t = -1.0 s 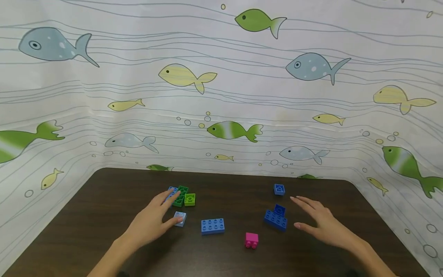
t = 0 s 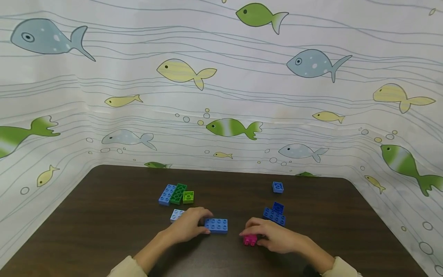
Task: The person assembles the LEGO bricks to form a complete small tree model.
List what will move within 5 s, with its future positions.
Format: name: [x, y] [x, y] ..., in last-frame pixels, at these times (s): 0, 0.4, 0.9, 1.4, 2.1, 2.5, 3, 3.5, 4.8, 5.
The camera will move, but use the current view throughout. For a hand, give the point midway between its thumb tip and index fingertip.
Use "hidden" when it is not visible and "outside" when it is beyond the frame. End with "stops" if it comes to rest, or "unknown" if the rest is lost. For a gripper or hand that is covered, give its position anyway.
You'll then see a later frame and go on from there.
light blue 2x4 brick: [216, 225] [227, 227] [230, 226] [230, 226] [228, 225] [224, 221] stops
pink 2x2 brick: [250, 239] [251, 234] [253, 232] [251, 231] [253, 233] [252, 233] [252, 233] [248, 233] [234, 233] [234, 234]
pale blue 2x2 brick: [176, 215] [176, 215] [176, 215] [176, 215] [176, 215] [176, 215] [176, 215] [174, 215] [232, 222] [233, 224]
left hand: [208, 227] [216, 228] [218, 229] [218, 229] [217, 228] [213, 224] [183, 216] [171, 218] [229, 225] [231, 227]
right hand: [246, 242] [246, 238] [246, 235] [247, 235] [250, 238] [249, 237] [250, 237] [245, 237] [235, 229] [234, 228]

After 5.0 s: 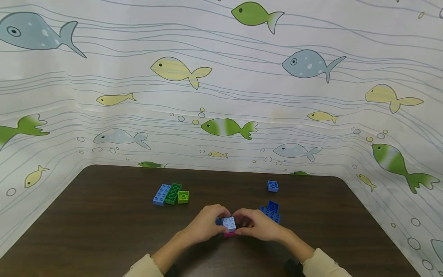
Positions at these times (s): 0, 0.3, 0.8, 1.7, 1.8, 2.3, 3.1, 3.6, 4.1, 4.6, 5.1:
dark blue 2x2 brick: [273, 206] [273, 206] [273, 206] [273, 206] [273, 206] [273, 206] [273, 206] [274, 206] [276, 206] [281, 205] [282, 205]
right hand: [230, 227] [229, 226] [229, 228] [229, 229] [229, 229] [230, 229] [268, 206] [271, 207] [274, 207] [275, 207] [280, 207]

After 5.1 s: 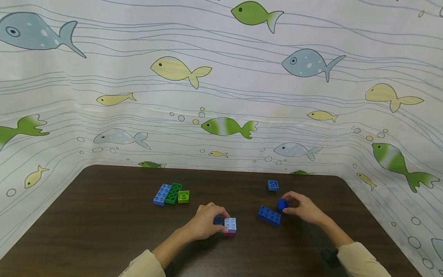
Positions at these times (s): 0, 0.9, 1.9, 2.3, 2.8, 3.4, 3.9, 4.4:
dark blue 2x2 brick: [282, 204] [286, 206] [252, 211] [234, 218] [231, 219] stops
right hand: [280, 207] [282, 208] [252, 213] [235, 220] [232, 222] stops

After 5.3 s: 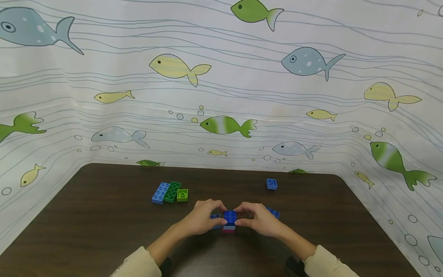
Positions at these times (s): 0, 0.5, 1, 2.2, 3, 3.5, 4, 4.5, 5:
light blue 2x4 brick: [217, 220] [217, 220] [217, 220] [210, 222] [209, 209] [219, 211] stops

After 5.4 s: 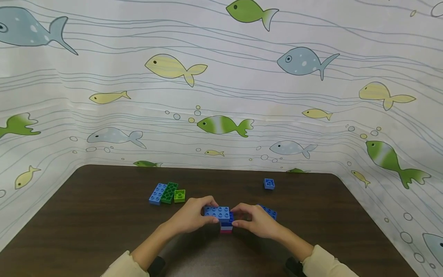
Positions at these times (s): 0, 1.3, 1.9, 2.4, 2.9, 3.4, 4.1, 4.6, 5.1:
right hand: [228, 220] [228, 221] [228, 221] [227, 220] [228, 220] [228, 220] [258, 208] [261, 215] [260, 215]

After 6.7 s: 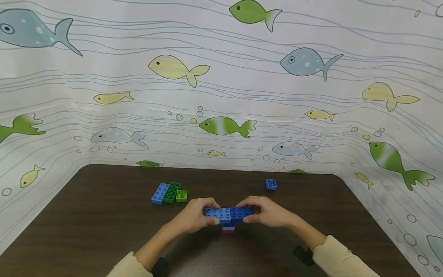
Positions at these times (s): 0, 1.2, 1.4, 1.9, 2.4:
left hand: [216, 218] [216, 218] [216, 218] [216, 218] [207, 209]

